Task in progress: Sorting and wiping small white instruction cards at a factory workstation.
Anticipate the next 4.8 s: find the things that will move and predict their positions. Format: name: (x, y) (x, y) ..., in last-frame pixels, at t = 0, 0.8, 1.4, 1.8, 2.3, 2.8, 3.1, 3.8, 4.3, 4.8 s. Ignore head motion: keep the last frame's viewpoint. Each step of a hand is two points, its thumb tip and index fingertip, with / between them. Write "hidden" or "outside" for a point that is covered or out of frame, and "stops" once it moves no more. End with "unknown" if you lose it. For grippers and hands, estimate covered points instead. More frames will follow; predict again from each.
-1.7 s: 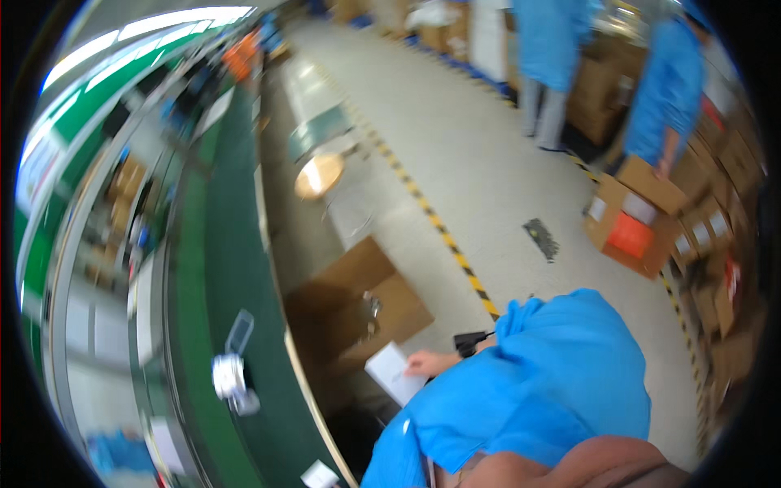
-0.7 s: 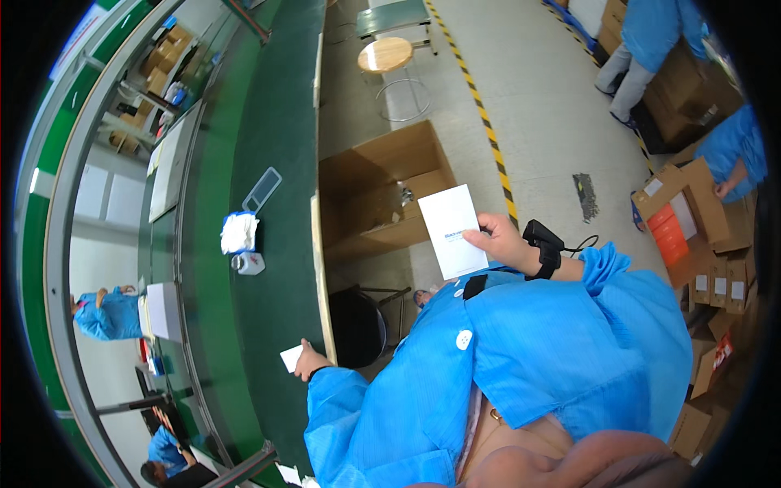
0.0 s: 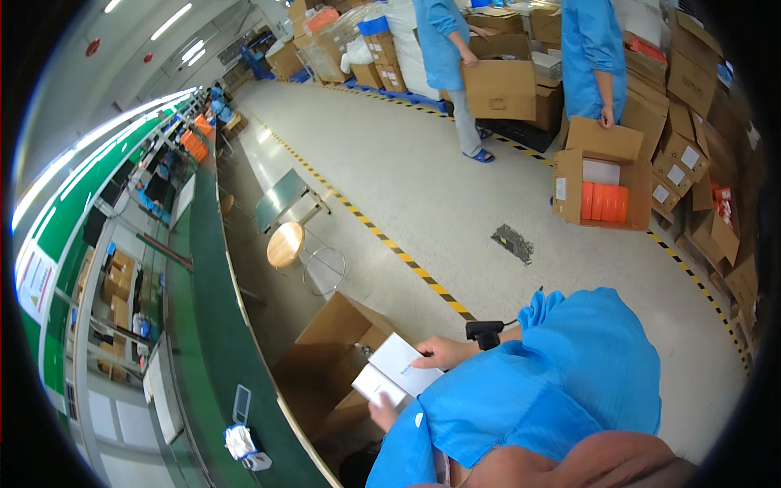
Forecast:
white instruction card: (405, 364) (416, 230) (408, 159) (398, 116) (383, 93) (365, 94) (362, 97) (356, 128) (354, 83) (351, 71)
white instruction card: (377, 387) (416, 248) (366, 152) (371, 117) (364, 99) (359, 90) (356, 88) (353, 125) (351, 80) (347, 71)
left hand: (379, 392)/(379, 396) (412, 256)/(407, 240) (369, 170)/(357, 155) (371, 133)/(357, 122) (364, 112)/(368, 106) (358, 107)/(359, 106) (357, 109)/(361, 106) (360, 128)/(360, 134) (354, 86)/(355, 88) (349, 77)/(352, 77)
right hand: (415, 364)/(410, 362) (426, 254)/(424, 255) (414, 157)/(409, 159) (403, 113)/(402, 109) (387, 92)/(393, 82) (362, 91)/(368, 85) (359, 90)/(363, 90) (384, 116)/(385, 123) (367, 80)/(365, 77) (354, 72)/(353, 67)

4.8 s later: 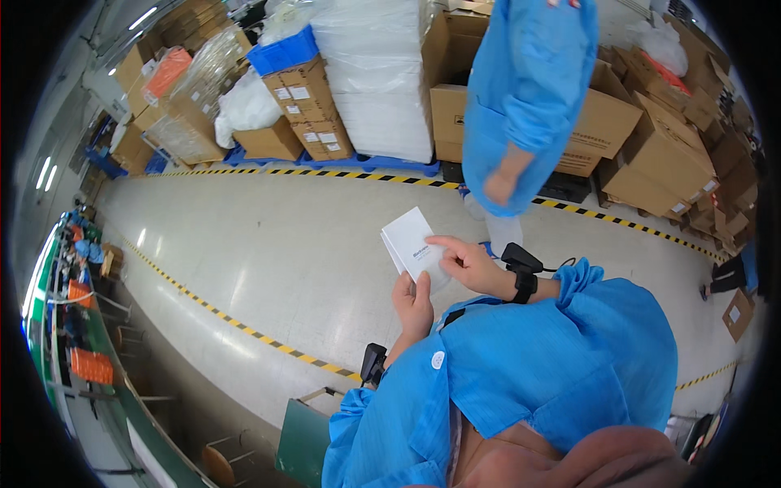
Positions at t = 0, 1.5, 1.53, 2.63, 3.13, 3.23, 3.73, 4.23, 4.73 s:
white instruction card: (416, 248) (346, 205) (345, 198) (392, 75) (396, 66) (396, 67) (411, 73) (408, 67) (406, 64)
white instruction card: (405, 251) (344, 206) (343, 199) (387, 75) (391, 66) stops
left hand: (423, 271)/(425, 265) (343, 213)/(344, 216) (340, 204)/(342, 208) (380, 84)/(384, 84) (386, 73)/(390, 74) (385, 73)/(390, 74) (380, 68)/(384, 60) (382, 66)/(386, 58) (385, 69)/(387, 67)
right hand: (447, 260)/(430, 238) (357, 184)/(350, 173) (353, 180)/(346, 170) (392, 82)/(395, 76) (401, 71)/(406, 66) (402, 71)/(405, 69) (411, 78)/(411, 80) (406, 72)/(406, 73) (404, 69)/(409, 70)

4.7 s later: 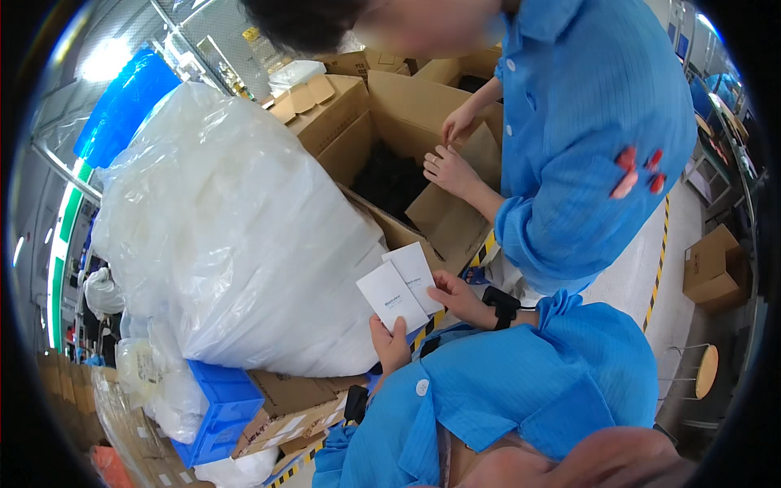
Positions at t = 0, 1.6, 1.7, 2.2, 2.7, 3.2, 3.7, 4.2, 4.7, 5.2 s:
white instruction card: (415, 276) (410, 280) (407, 278) (394, 338) (363, 461) outside outside outside outside outside
white instruction card: (392, 300) (383, 299) (381, 299) (385, 364) (373, 476) outside outside outside outside outside
left hand: (401, 314)/(388, 304) (395, 315)/(377, 304) (394, 315)/(376, 305) (398, 376)/(382, 372) (389, 481)/(376, 482) outside outside outside outside outside
right hand: (431, 288)/(426, 278) (432, 299)/(431, 266) (433, 302)/(431, 269) (417, 361)/(400, 354) (393, 473)/(378, 466) outside outside outside outside outside

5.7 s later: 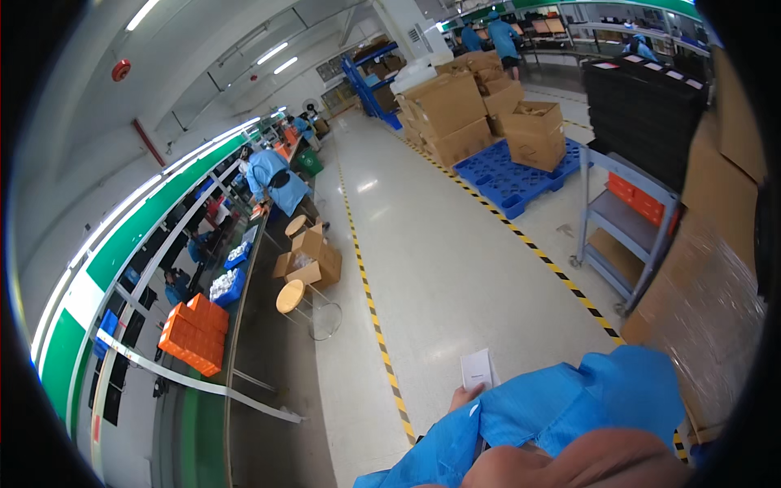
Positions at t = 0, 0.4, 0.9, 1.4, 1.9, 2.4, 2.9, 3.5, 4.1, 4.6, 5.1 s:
white instruction card: (481, 368) (423, 319) (404, 230) (367, 198) (356, 171) (345, 160) (336, 152) (329, 149) (323, 150) (307, 159) (299, 164)
white instruction card: (476, 370) (418, 322) (400, 232) (365, 200) (355, 172) (343, 162) (335, 153) (327, 150) (321, 152) (306, 160) (300, 164)
left hand: (481, 380)/(477, 380) (425, 325)/(424, 330) (399, 235)/(402, 240) (369, 201)/(370, 205) (355, 174)/(357, 177) (345, 162)/(346, 165) (336, 153)/(338, 155) (330, 149)/(330, 151) (324, 151)/(325, 153) (310, 158)/(310, 160) (303, 161)/(303, 164)
right hand: (577, 379)/(579, 380) (435, 293)/(436, 303) (399, 229)/(401, 233) (365, 196)/(366, 199) (354, 170)/(356, 172) (343, 159)/(344, 162) (336, 152)/(337, 154) (330, 146)/(330, 150) (323, 148)/(324, 151) (307, 157)/(308, 160) (299, 162)/(300, 164)

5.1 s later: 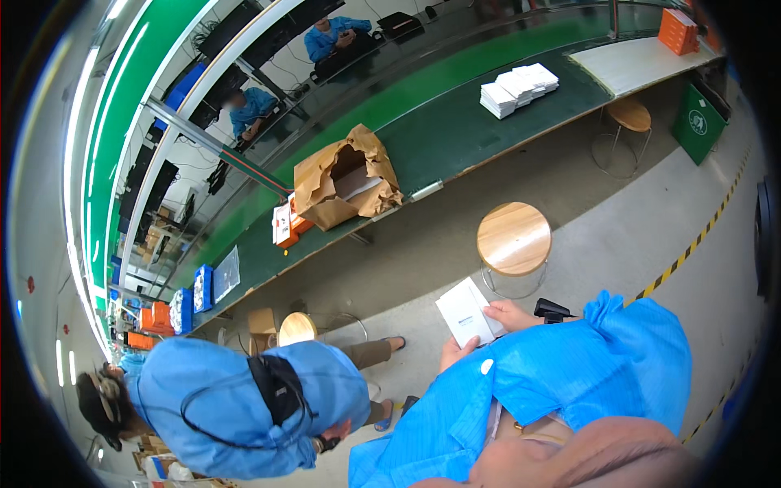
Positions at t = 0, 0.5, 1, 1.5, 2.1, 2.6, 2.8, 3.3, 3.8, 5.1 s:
white instruction card: (478, 305) (441, 211) (386, 178) (369, 155) (363, 145) (366, 143) (363, 146) (353, 152) (327, 132) (330, 133)
white instruction card: (465, 315) (430, 228) (377, 200) (361, 162) (358, 148) (362, 146) (359, 150) (349, 155) (325, 133) (328, 135)
white instruction card: hidden hidden hidden hidden outside outside outside outside (370, 117) (369, 146)
left hand: (477, 336)/(476, 327) (435, 242)/(436, 236) (383, 209)/(385, 207) (370, 171)/(367, 166) (367, 155)/(364, 153) (369, 152)/(366, 151) (367, 156)/(365, 154) (359, 160)/(357, 158) (332, 139)/(339, 136) (333, 138)/(341, 138)
right hand: (486, 305)/(480, 311) (449, 215)/(447, 220) (392, 182)/(391, 186) (376, 155)/(374, 161) (387, 9)/outside outside outside outside (366, 104)/(368, 100) (372, 119)/(364, 114)

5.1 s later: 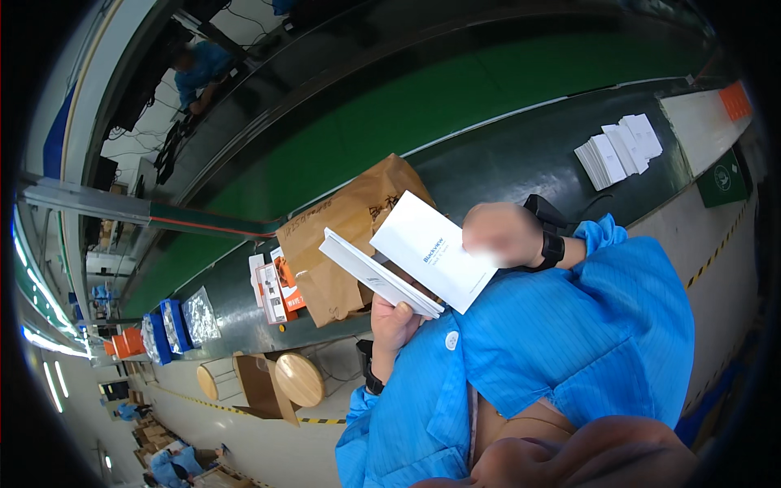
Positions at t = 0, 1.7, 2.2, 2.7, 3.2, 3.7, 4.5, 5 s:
white instruction card: (383, 271) (387, 244) (393, 243) (398, 236) (428, 226) (446, 235) (455, 222) (403, 207)
white instruction card: (378, 276) (381, 250) (387, 251) (391, 243) (419, 233) (439, 239) (455, 222) (403, 207)
white instruction card: (434, 251) (384, 247) (391, 247) (395, 237) (423, 226) (443, 235) (453, 220) (402, 206)
left hand: (401, 304)/(406, 279) (404, 270)/(399, 254) (411, 270)/(406, 256) (415, 263)/(407, 249) (443, 255)/(432, 231) (457, 269)/(453, 254) (435, 248)/(442, 239) (346, 218)/(352, 196)
right hand: (473, 245)/(464, 244) (535, 137)/(538, 115) (609, 162)/(607, 154) (564, 153)/(569, 130) (441, 244)/(432, 234) (457, 254)/(447, 239) (461, 192)/(452, 170) (464, 183)/(452, 171)

